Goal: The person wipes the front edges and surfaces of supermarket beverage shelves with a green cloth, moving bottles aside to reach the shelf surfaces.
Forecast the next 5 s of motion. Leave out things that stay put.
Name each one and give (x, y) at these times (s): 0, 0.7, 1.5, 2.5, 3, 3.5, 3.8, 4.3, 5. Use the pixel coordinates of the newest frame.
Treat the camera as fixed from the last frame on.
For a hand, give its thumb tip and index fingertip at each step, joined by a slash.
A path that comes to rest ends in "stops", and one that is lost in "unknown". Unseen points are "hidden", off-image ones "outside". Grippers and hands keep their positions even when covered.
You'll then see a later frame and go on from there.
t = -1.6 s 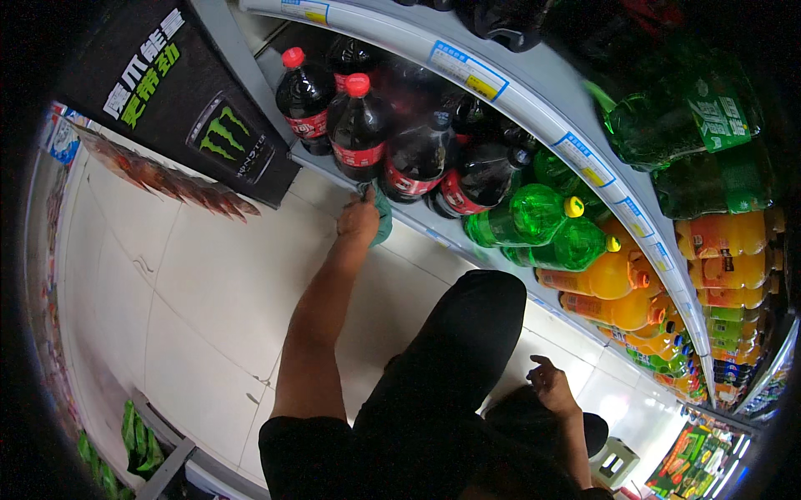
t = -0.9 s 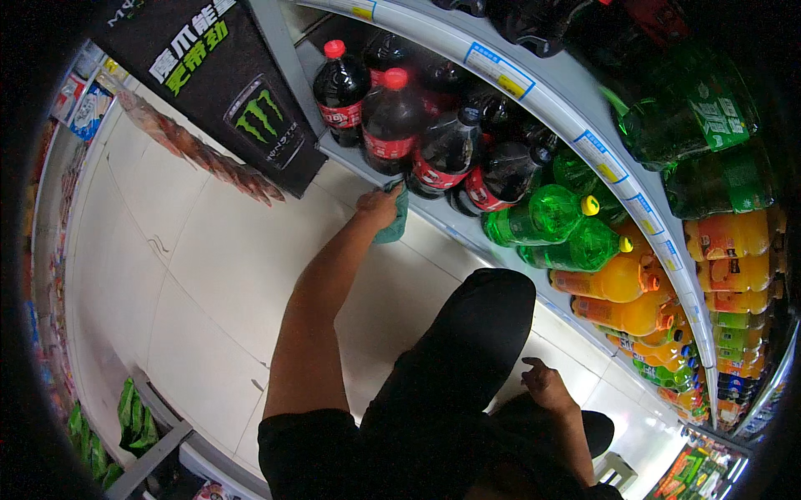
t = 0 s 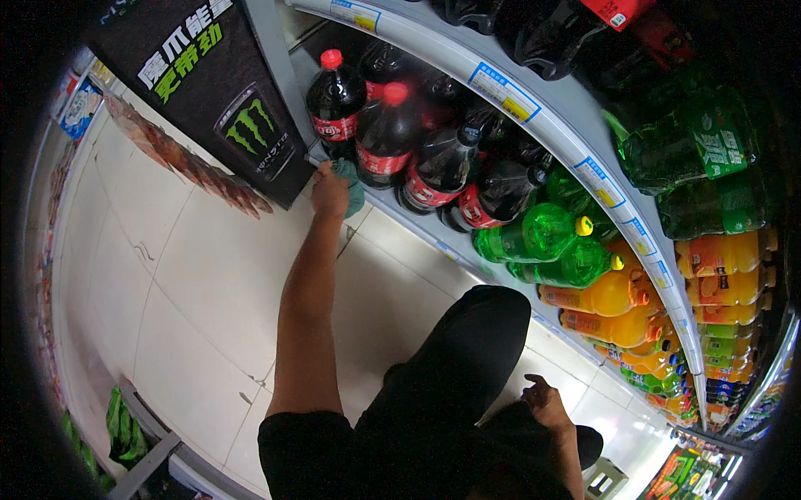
green cloth: (350, 190) (352, 194) (355, 208) (437, 260) (428, 258) (415, 252) (415, 250) (433, 265) (429, 265)
left hand: (340, 178)/(330, 168) (357, 186)/(343, 171) (357, 206)/(349, 183) (436, 255)/(424, 229) (438, 257)/(426, 234) (424, 252)/(411, 231) (423, 249)/(411, 229) (440, 261)/(437, 239) (435, 263)/(430, 240)
right hand: (526, 396)/(528, 379) (521, 390)/(520, 376) (532, 381)/(531, 367) (547, 375)/(545, 363) (548, 391)/(546, 380) (549, 391)/(547, 380) (544, 389)/(542, 377) (536, 391)/(533, 379) (534, 394)/(531, 383)

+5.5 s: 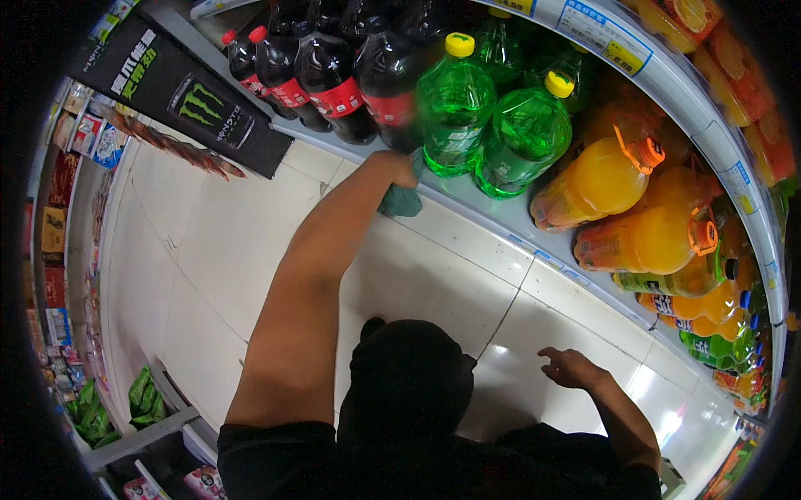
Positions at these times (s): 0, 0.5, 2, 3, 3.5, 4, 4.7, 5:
green cloth: (402, 195) (411, 200) (428, 192) (422, 202) stops
left hand: (408, 191)/(404, 173) (411, 197)/(408, 172) (408, 191)/(417, 168) (409, 202)/(423, 162) stops
right hand: (546, 369)/(544, 354) (546, 374)/(544, 356) (428, 193)/(437, 195) (426, 199)/(432, 182) (422, 189)/(425, 176) (424, 200)/(426, 187) stops

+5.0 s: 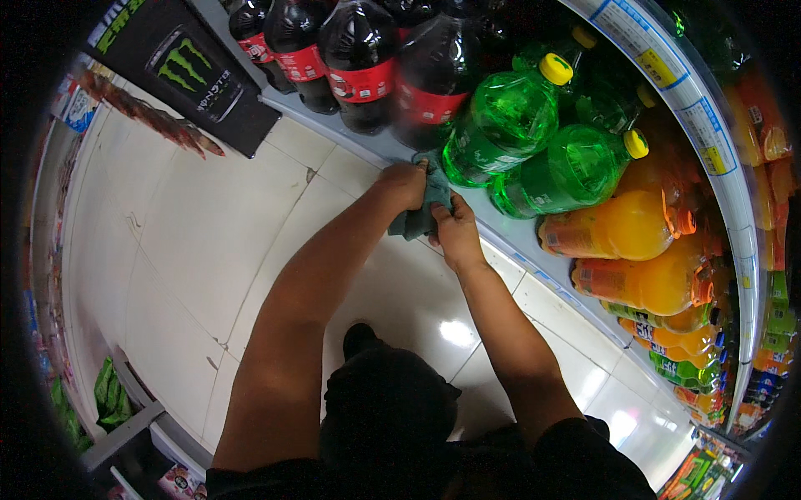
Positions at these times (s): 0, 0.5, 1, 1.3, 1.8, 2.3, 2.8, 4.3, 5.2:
green cloth: (424, 203) (424, 205) (425, 204) (405, 202) (423, 210) (432, 218) (480, 258) (412, 217) (420, 219)
left hand: (410, 200)/(423, 157) (413, 207)/(426, 156) (412, 201)/(426, 156) (393, 207)/(402, 155) (403, 209)/(417, 170) (417, 218)/(424, 183) (453, 249)/(460, 227) (416, 206)/(428, 205) (412, 199)/(427, 204)
right hand: (429, 206)/(427, 194) (431, 207)/(429, 194) (432, 205)/(430, 191) (410, 212)/(411, 196) (426, 223)/(424, 213) (436, 226)/(432, 219) (508, 239)/(489, 242) (410, 185)/(403, 165) (413, 181)/(411, 168)

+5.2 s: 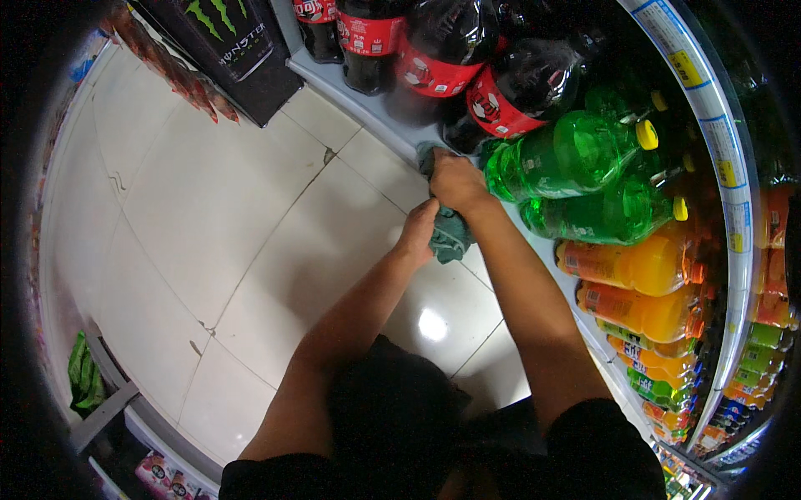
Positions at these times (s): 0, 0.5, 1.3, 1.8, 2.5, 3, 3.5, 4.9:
green cloth: (448, 222) (398, 185) (498, 293) (517, 325) (510, 315) (502, 309) (515, 334) (540, 348)
left hand: (444, 202)/(457, 208) (395, 169)/(400, 163) (506, 275)/(507, 271) (522, 314)/(519, 313) (525, 300)/(522, 298) (516, 293)/(514, 292) (532, 323)/(529, 326) (549, 345)/(543, 344)
right hand: (448, 183)/(445, 169) (381, 151)/(374, 133) (511, 250)/(519, 223) (533, 293)/(543, 272) (531, 271)/(539, 255) (513, 266)/(521, 242) (532, 288)/(536, 276) (567, 319)/(568, 312)

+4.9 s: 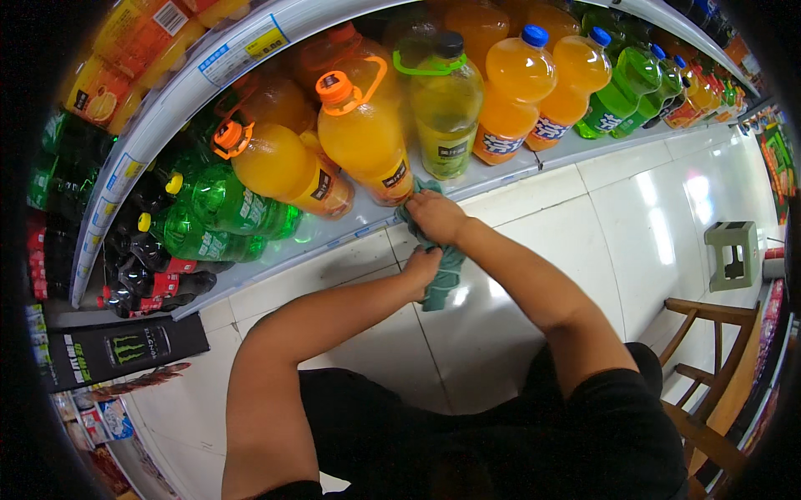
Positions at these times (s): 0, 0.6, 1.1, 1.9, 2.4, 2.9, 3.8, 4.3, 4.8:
green cloth: (443, 260) (464, 266) (456, 254) (447, 243) (448, 253) (376, 273) (390, 259) (341, 279) (345, 278)
left hand: (448, 248)/(452, 250) (461, 243)/(465, 244) (454, 253)/(456, 253) (444, 237)/(458, 244) (446, 252)/(455, 260) (374, 267)/(392, 270) (386, 254)/(399, 257) (332, 276)/(350, 274) (339, 279)/(354, 277)
right hand: (423, 217)/(420, 211) (431, 210)/(421, 196) (443, 222)/(429, 215) (423, 209)/(424, 165) (431, 217)/(431, 182) (370, 225)/(363, 202) (371, 232)/(376, 190) (312, 251)/(319, 225) (320, 252)/(327, 210)

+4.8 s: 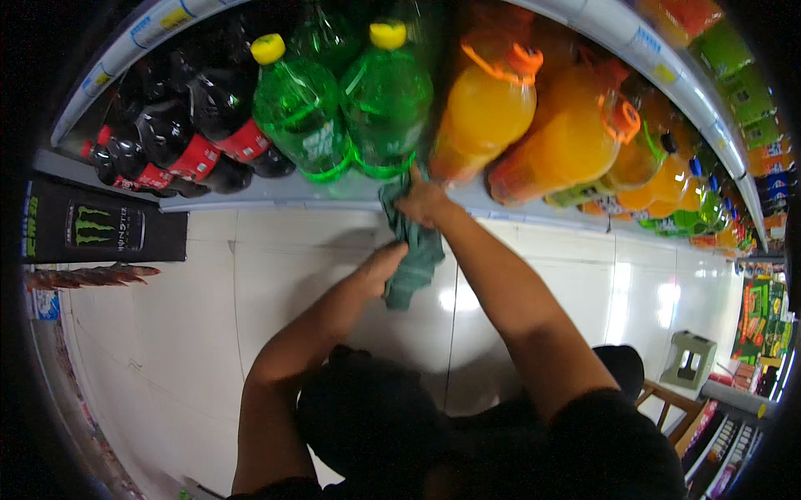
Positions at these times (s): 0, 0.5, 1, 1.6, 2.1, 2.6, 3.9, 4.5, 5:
green cloth: (414, 247) (404, 251) (352, 222) (350, 218) (336, 220) (326, 220) (539, 282) (551, 274) (552, 274)
green Sprite bottle with yellow cap: (387, 104) (387, 104) (392, 106) (397, 115) (375, 133) stops
cola bottle with black cap and red label: (233, 119) (233, 119) (233, 119) (233, 119) (229, 153) (254, 124) (237, 131) stops
left hand: (412, 246)/(424, 251) (397, 255)/(407, 253) (337, 217)/(305, 184) (337, 204)/(293, 168) (308, 210)/(277, 190) (297, 215)/(261, 195) (544, 269)/(543, 255) (559, 252)/(555, 258) (560, 251)/(563, 257)
right hand: (400, 210)/(420, 170) (396, 232)/(407, 205) (374, 161)/(413, 117) (374, 173)/(417, 128) (174, 138)/(154, 89) (190, 87)/(212, 71) (545, 234)/(539, 212) (556, 234)/(553, 221) (551, 229)/(549, 219)

